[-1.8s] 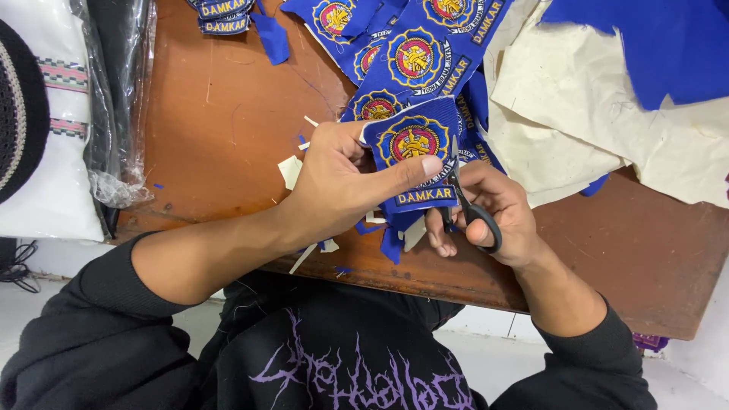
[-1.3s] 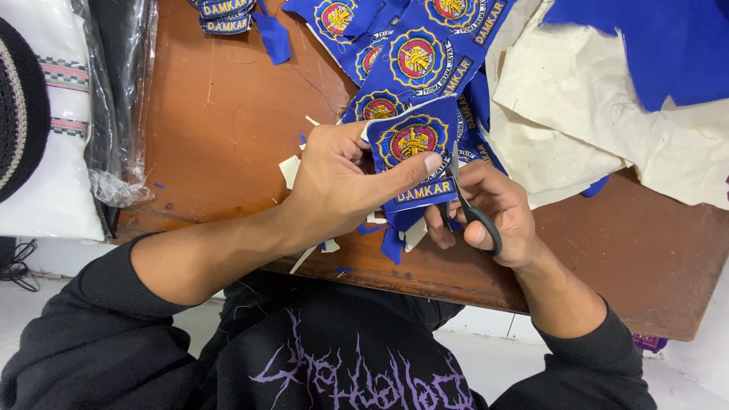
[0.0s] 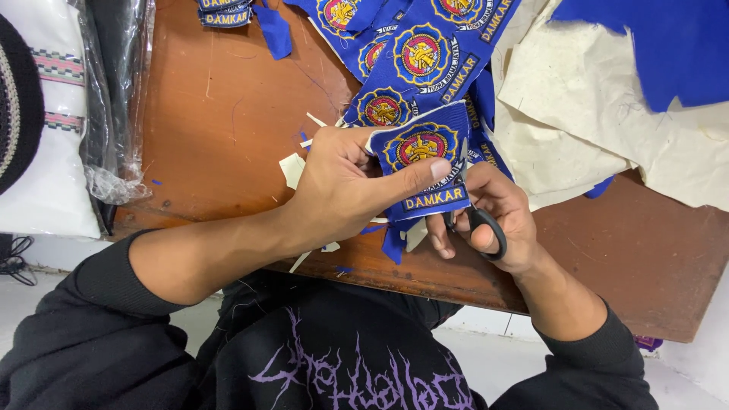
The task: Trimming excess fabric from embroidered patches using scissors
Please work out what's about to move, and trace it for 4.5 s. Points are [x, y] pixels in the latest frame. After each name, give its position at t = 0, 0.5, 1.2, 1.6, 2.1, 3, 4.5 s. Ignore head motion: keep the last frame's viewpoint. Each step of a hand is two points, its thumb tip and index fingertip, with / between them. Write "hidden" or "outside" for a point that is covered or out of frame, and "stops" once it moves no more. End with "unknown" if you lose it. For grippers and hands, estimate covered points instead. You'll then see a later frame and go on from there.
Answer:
left hand: [446, 166]/[431, 188] [444, 163]/[427, 186] [441, 162]/[434, 161] [441, 160]/[432, 167] [448, 162]/[432, 182] [445, 160]/[415, 183] [438, 157]/[423, 161]
right hand: [477, 239]/[464, 210] [475, 241]/[461, 206] [470, 233]/[452, 199] [467, 230]/[452, 200] [468, 232]/[456, 201] [462, 232]/[454, 199] [456, 238]/[450, 202]

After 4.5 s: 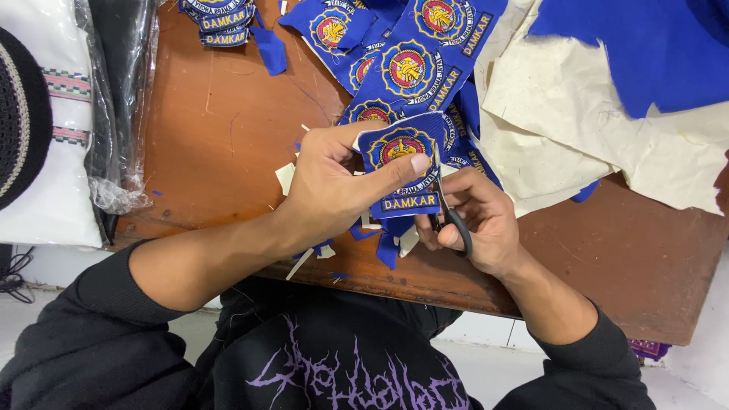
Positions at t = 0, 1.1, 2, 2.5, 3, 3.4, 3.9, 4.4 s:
blue embroidered DAMKAR patch: [403, 163] [404, 169] [406, 174] [409, 180] [409, 180] [409, 179] [410, 178] [410, 185]
left hand: [422, 160]/[409, 165] [420, 162]/[389, 183] [422, 168]/[399, 187] [427, 175]/[410, 192] [427, 174]/[392, 196] [428, 172]/[402, 190] [430, 172]/[426, 176] [429, 174]/[398, 198]
right hand: [442, 236]/[437, 204] [445, 233]/[442, 203] [446, 235]/[436, 200] [447, 234]/[420, 178] [445, 235]/[423, 184] [441, 235]/[422, 187] [423, 225]/[421, 175] [424, 226]/[426, 185]

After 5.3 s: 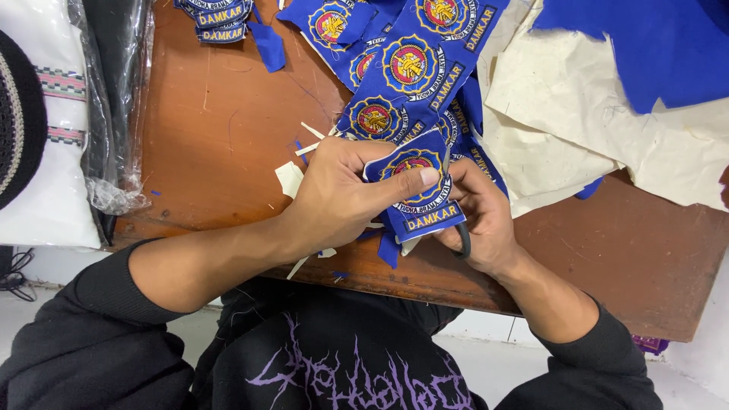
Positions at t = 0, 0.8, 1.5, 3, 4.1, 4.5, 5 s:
left hand: [432, 174]/[390, 201] [433, 173]/[404, 199] [428, 174]/[430, 173] [423, 164]/[428, 160] [424, 168]/[428, 163] stops
right hand: [429, 224]/[437, 193] [434, 224]/[439, 196] [431, 224]/[433, 196] [432, 228]/[429, 204] stops

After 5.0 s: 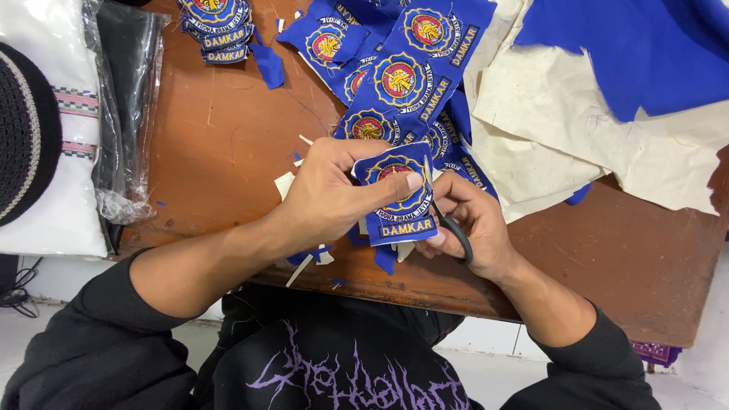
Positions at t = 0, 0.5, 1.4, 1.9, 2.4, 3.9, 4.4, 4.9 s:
blue embroidered DAMKAR patch: [396, 192] [398, 195] [399, 197] [403, 202] [403, 204] [406, 198] [407, 205] [408, 204]
left hand: [411, 178]/[418, 172] [413, 178]/[419, 174] [415, 177]/[424, 174] [422, 195]/[433, 191] [418, 195]/[426, 193] [413, 179]/[417, 178] [414, 181]/[420, 185] [412, 180]/[418, 184]
right hand: [422, 238]/[421, 211] [424, 236]/[420, 209] [427, 237]/[421, 210] [434, 237]/[422, 202] [436, 237]/[425, 200] [428, 240]/[422, 203] [432, 236]/[426, 199] [439, 240]/[430, 201]

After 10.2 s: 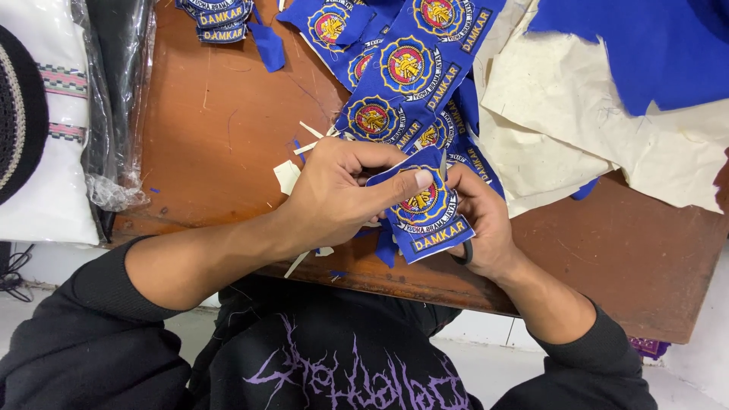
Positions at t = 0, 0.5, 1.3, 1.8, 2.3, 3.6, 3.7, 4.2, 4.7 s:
blue embroidered DAMKAR patch: [420, 204] [419, 204] [419, 204] [420, 205] [415, 191] [396, 131] [394, 125] [400, 134] [399, 140]
black-handled scissors: [459, 222] [458, 221] [456, 217] [456, 217] [459, 217] [446, 196] stops
left hand: [416, 173]/[424, 178] [422, 175]/[429, 180] [418, 172]/[427, 177] [417, 175]/[426, 177] [423, 164]/[425, 163] [410, 131]/[415, 140] [407, 123]/[418, 134] [420, 154]/[414, 163] [425, 159]/[417, 175]
right hand: [445, 243]/[434, 193] [442, 242]/[435, 195] [441, 241]/[435, 197] [446, 244]/[436, 196] [430, 231]/[438, 188] [431, 210]/[431, 196] [432, 210]/[432, 199] [424, 215]/[425, 194] [439, 219]/[425, 199]

